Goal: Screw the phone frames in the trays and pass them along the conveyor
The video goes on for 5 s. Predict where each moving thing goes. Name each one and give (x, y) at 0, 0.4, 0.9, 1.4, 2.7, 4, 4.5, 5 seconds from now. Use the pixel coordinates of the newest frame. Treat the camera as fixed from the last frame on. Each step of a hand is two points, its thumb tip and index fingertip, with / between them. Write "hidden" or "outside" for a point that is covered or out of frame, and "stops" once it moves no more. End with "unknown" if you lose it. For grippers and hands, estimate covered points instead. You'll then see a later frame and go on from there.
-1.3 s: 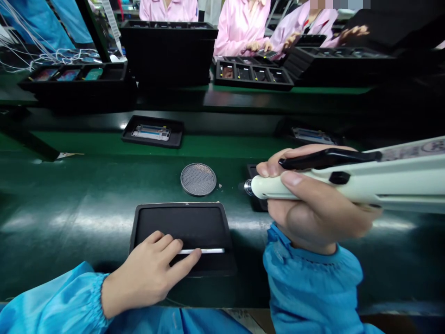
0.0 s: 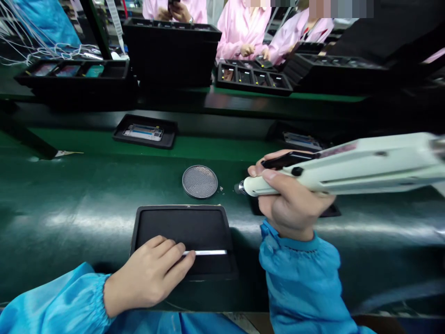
white electric screwdriver: (337, 172) (267, 167) (231, 164) stops
phone frame with blue strips: (188, 252) (181, 245) (140, 254) (122, 254) (126, 249) (128, 246) stops
left hand: (180, 266)/(193, 253) (173, 246)/(189, 242) (124, 236)/(133, 242) (115, 227)/(124, 237) (127, 223)/(134, 232) (127, 223)/(145, 228) stops
right hand: (264, 166)/(271, 162) (238, 164)/(246, 162) (176, 250)/(163, 227) (147, 227)/(148, 231) (149, 222)/(141, 224) (149, 222)/(149, 229) (151, 218)/(150, 225) (150, 219)/(147, 225)

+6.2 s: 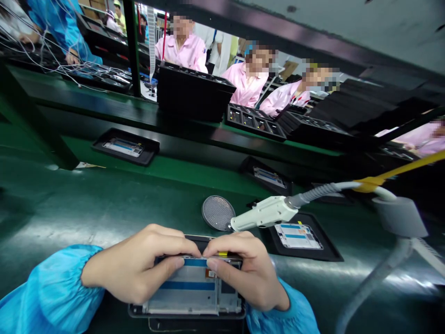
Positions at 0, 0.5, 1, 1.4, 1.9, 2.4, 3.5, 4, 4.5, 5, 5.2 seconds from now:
phone frame with blue strips: (188, 288) (188, 288) (188, 287) (194, 259) (208, 246) (216, 272) (202, 311) (194, 287) (192, 260) (205, 281) (205, 285)
black tray: (126, 147) (126, 147) (126, 147) (126, 147) (116, 150) (122, 208) (117, 200) stops
phone frame with blue strips: (124, 148) (124, 148) (124, 148) (124, 148) (113, 148) (113, 217) (114, 206) stops
left hand: (183, 258)/(203, 266) (184, 259)/(203, 265) (184, 258)/(203, 265) (157, 177)/(161, 175) (144, 173)/(144, 165) (151, 212)/(159, 208) (187, 285)/(218, 291) (186, 260)/(213, 263) (187, 249)/(205, 255) (189, 263)/(221, 261) (188, 264)/(220, 265)
right hand: (207, 257)/(204, 264) (208, 256)/(205, 263) (209, 257)/(206, 264) (208, 233)/(204, 239) (231, 226)/(219, 226) (241, 245)/(225, 246) (225, 280)/(218, 292) (214, 255)/(208, 240) (208, 249)/(201, 229) (223, 266)/(217, 238) (224, 273)/(216, 238)

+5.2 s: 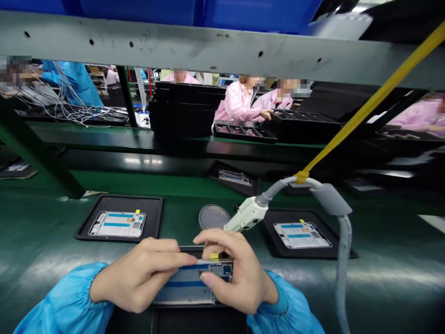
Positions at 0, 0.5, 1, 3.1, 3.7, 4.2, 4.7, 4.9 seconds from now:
white electric screwdriver: (245, 216) (245, 216) (247, 206) (232, 200) (223, 201) (230, 203) (200, 221) (197, 223)
phone frame with blue strips: (189, 283) (192, 288) (206, 281) (193, 304) (198, 295) (200, 282) stops
left hand: (175, 266)/(202, 264) (178, 263)/(200, 262) (200, 260)/(202, 254) (209, 312)/(214, 305) (204, 296)/(205, 283) (203, 305)/(204, 273) (203, 306)/(201, 270) (204, 305)/(202, 270)
right hand: (207, 272)/(197, 241) (212, 259)/(194, 232) (235, 215)/(254, 202) (217, 204)/(220, 198) (215, 209)/(215, 204) (229, 212)/(225, 201) (207, 237)/(202, 224) (204, 239)/(200, 226)

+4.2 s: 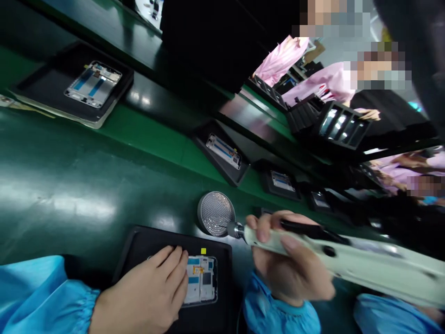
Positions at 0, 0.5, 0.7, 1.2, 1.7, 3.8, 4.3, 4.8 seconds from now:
white electric screwdriver: (341, 257) (287, 293) (274, 289) (258, 286) (249, 290) hidden hidden hidden
black tray: (177, 278) (177, 278) (177, 278) (177, 278) (177, 278) (177, 278) (177, 278) (185, 288)
phone frame with blue strips: (182, 280) (179, 281) (177, 281) (178, 281) (177, 282) outside outside (217, 320)
left hand: (181, 308)/(189, 272) (181, 309)/(186, 268) (182, 308)/(188, 268) (180, 309)/(188, 270) (183, 311)/(188, 271) outside outside (199, 253)/(199, 243)
right hand: (280, 236)/(284, 219) (237, 274)/(239, 254) (230, 272)/(231, 253) (223, 269)/(222, 253) (218, 275)/(217, 264) (437, 314)/outside unknown

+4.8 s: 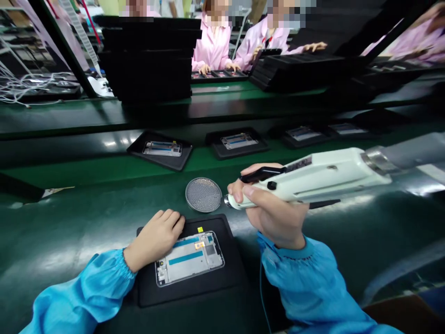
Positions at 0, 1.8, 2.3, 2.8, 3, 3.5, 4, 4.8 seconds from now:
white electric screwdriver: hidden hidden (334, 170) (233, 179) (212, 179) (203, 180) (207, 190) (187, 222)
black tray: (191, 260) (70, 167) stops
phone frame with blue strips: (189, 258) (73, 165) stops
black tray: (161, 149) (144, 153) (126, 218) (166, 249) (181, 261) stops
phone frame with blue strips: (163, 148) (144, 149) (125, 212) (164, 247) (177, 259) (186, 256) stops
left hand: (181, 228)/(184, 222) (150, 169)/(150, 161) (138, 237)/(149, 228) unknown

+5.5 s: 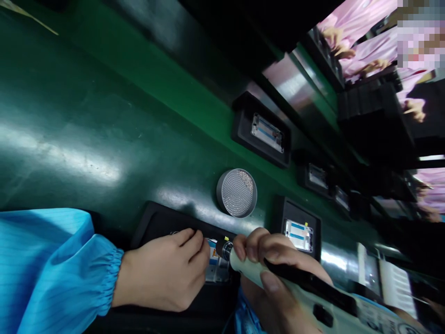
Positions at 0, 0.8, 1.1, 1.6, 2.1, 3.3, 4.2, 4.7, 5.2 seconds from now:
white electric screwdriver: (327, 304) hidden hidden hidden hidden hidden outside outside outside
black tray: (186, 263) (186, 263) (186, 263) (186, 263) (186, 263) (192, 268) outside stops
phone frame with blue strips: (196, 259) outside outside outside outside (202, 266) outside stops
black tray: (264, 132) (264, 132) (264, 132) (264, 132) (264, 132) (264, 132) (215, 105) (202, 107) hidden
phone frame with blue strips: (268, 133) (268, 133) (268, 133) (268, 133) (268, 133) (268, 133) (220, 102) (211, 104) hidden
left hand: (201, 281)/(203, 259) outside/(228, 318) outside/(229, 316) outside/(230, 316) outside/(233, 314) (193, 220)/(193, 217) (199, 79)/(200, 63) (218, 149)/(215, 145) unknown

